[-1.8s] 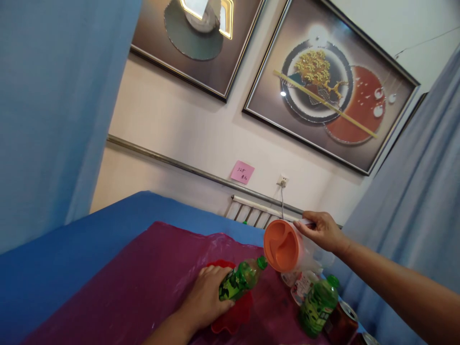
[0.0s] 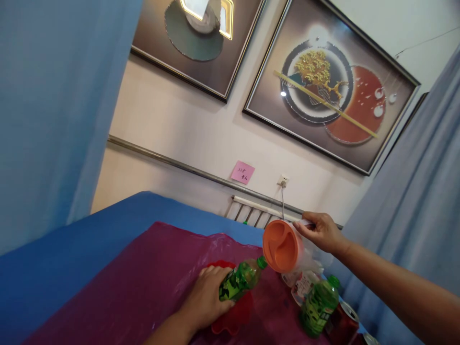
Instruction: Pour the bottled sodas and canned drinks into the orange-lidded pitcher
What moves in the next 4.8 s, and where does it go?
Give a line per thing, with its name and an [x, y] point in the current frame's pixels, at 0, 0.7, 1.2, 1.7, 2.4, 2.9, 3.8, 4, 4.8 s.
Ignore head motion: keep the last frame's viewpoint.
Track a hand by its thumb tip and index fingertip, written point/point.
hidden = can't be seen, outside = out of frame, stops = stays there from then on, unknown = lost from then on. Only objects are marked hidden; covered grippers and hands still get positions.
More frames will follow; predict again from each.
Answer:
left hand: [231, 307]/[235, 276] [228, 298]/[234, 269] [226, 295]/[234, 269] [226, 294]/[232, 267] [226, 295]/[232, 268] [225, 296]/[233, 268] stops

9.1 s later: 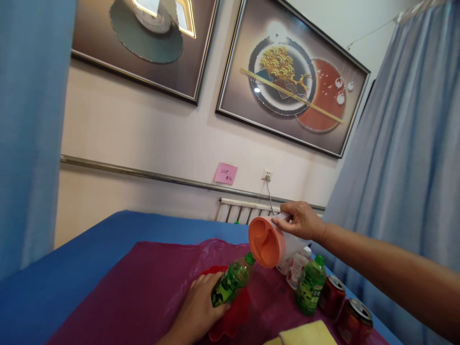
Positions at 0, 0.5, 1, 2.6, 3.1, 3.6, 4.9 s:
clear plastic pitcher: [287, 241] [288, 240] [286, 241] [298, 265] [315, 266] stops
orange pitcher lid: [264, 242] [265, 242] [265, 241] [286, 241] stops
green plastic bottle: [231, 282] [231, 282] [231, 283] [226, 274] [221, 271] [226, 272] [232, 274]
left hand: [222, 307]/[226, 276] [223, 307]/[227, 277] [223, 308]/[227, 277] [225, 291]/[219, 269] [226, 284]/[217, 268] [231, 286]/[219, 267] [234, 291]/[224, 267]
right hand: [273, 220]/[289, 222] [274, 220]/[290, 223] [273, 219]/[290, 222] [301, 269]/[293, 276] unknown

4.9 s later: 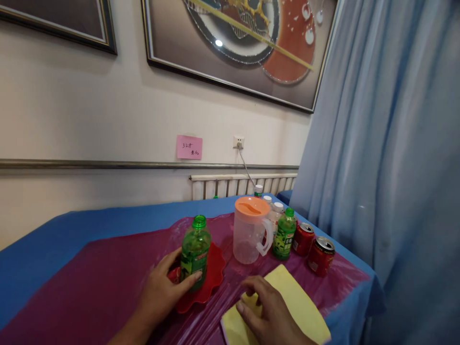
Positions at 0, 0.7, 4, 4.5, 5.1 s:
green plastic bottle: [195, 254] [243, 259] [302, 252] stops
right hand: [240, 309]/[238, 292] [229, 278]/[241, 249] unknown

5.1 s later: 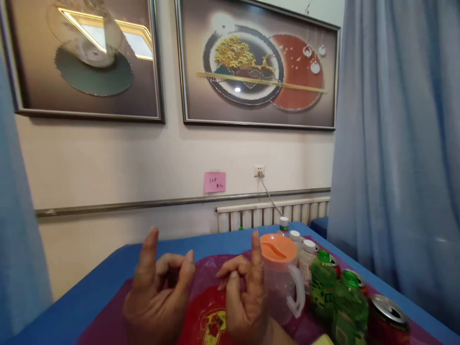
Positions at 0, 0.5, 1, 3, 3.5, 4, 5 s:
left hand: [190, 257]/[145, 232] [198, 256]/[167, 230] [199, 256]/[172, 230] [157, 292]/[150, 287] outside unknown
right hand: [236, 279]/[252, 243] [250, 256]/[260, 224] [248, 257]/[259, 225] unknown

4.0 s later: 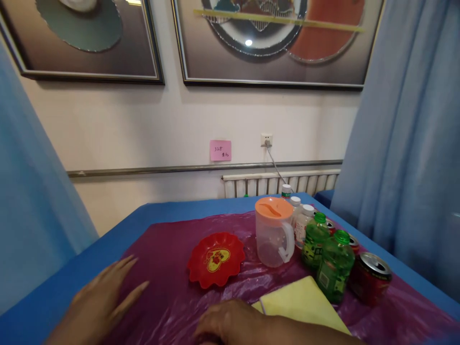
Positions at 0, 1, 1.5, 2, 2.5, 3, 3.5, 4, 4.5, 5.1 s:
clear plastic pitcher: [272, 239] [269, 234] [260, 240] [258, 241] stops
orange pitcher lid: [274, 208] [272, 203] [256, 207] [256, 209] [256, 211] [257, 209] stops
right hand: outside [284, 228]/[285, 234] [283, 212]/[285, 229] unknown

